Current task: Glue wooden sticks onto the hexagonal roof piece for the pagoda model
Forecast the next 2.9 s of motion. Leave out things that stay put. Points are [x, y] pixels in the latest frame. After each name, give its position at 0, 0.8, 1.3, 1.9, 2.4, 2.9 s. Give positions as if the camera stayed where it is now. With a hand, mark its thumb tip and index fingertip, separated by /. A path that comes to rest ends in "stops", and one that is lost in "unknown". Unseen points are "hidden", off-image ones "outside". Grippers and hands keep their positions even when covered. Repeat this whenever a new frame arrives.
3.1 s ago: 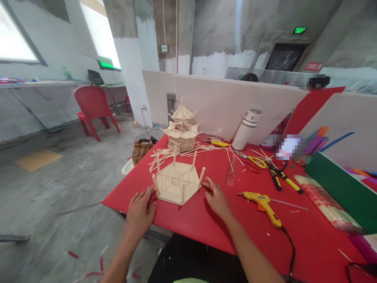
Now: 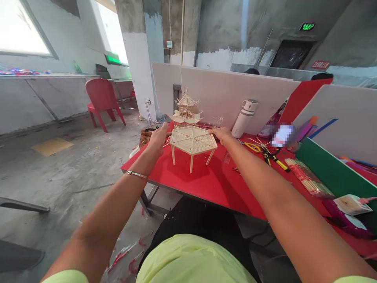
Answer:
left hand: [166, 122]/[170, 128] [168, 123]/[172, 129] [169, 123]/[173, 129] [170, 123]/[173, 129] [171, 125]/[173, 133] [173, 128]/[177, 134]

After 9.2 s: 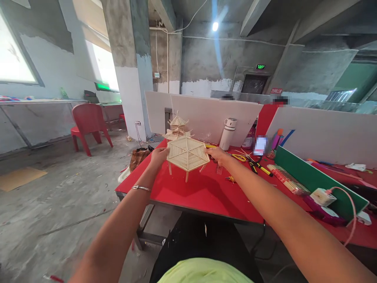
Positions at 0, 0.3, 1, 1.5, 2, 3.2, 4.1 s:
hexagonal wooden stick roof piece: [188, 153] [186, 149] [182, 176] stops
left hand: [170, 148]/[170, 152] [166, 152]/[165, 152] [167, 174]/[168, 172] [163, 177]/[169, 175] [161, 178]/[168, 174] [164, 187]/[168, 173] [165, 183]/[165, 173]
right hand: [201, 149]/[203, 153] [204, 155]/[205, 158] [204, 178]/[197, 176] [204, 177]/[195, 175] [206, 178]/[195, 170] [196, 170]/[196, 164] [198, 168]/[199, 161]

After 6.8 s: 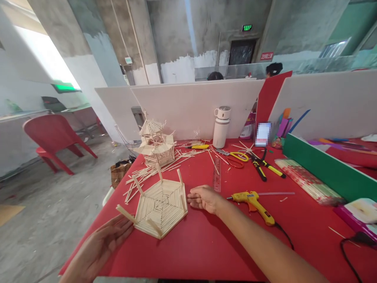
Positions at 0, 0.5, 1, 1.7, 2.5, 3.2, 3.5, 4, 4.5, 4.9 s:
hexagonal wooden stick roof piece: [161, 205] [164, 203] [168, 198] [166, 193] [166, 190] [165, 190] [166, 190] [167, 193] [166, 196] [165, 200]
left hand: [123, 228]/[126, 213] [130, 213]/[133, 209] [138, 199]/[142, 194] [149, 195]/[156, 193] [150, 195]/[156, 189] [151, 196]/[155, 191] [152, 196]/[158, 189] [151, 194]/[159, 190] unknown
right hand: [190, 192]/[191, 191] [182, 193]/[185, 195] [190, 190]/[189, 190] [194, 187]/[189, 185] [191, 188]/[188, 186] [190, 187]/[188, 187] [190, 186]/[186, 185] [262, 212]/[264, 204] [244, 195]/[241, 187] [188, 184]/[186, 190]

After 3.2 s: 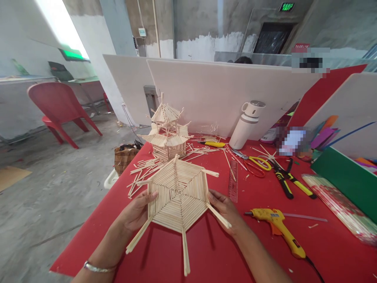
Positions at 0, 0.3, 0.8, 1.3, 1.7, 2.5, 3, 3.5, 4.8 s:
hexagonal wooden stick roof piece: [178, 193] [179, 193] [177, 194] [177, 199] [177, 204] [174, 202] [175, 206] stops
right hand: [208, 195]/[203, 192] [209, 193]/[202, 189] [290, 238]/[292, 227] [275, 217]/[269, 204] [206, 191]/[199, 194] [200, 195]/[197, 196] [200, 195]/[197, 198] [201, 195]/[198, 196] [202, 193]/[198, 192]

